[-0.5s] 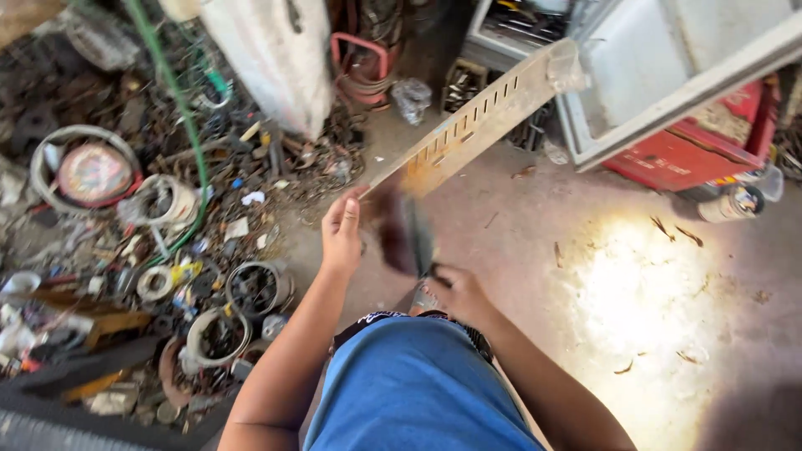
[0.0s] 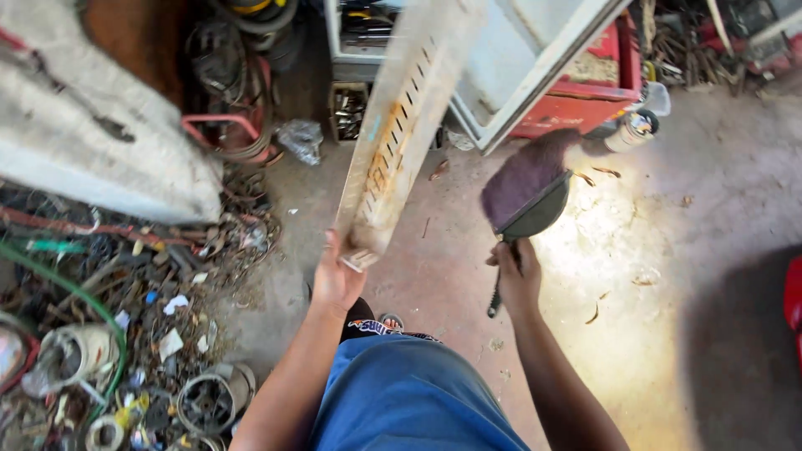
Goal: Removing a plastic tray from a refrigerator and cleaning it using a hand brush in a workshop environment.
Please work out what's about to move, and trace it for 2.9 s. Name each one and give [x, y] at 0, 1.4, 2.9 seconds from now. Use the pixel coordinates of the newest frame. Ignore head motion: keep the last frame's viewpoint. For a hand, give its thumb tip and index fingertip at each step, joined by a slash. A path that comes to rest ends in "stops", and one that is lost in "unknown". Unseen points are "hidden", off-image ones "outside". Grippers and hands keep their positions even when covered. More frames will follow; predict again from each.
long slotted translucent plastic tray: [403, 125] outside [492, 14]
hand brush with black handle: [526, 210] [570, 57] [529, 87]
left hand: [329, 224]/[352, 207] outside outside
right hand: [505, 246]/[502, 240] [541, 52]/[534, 58] [537, 65]/[523, 90]

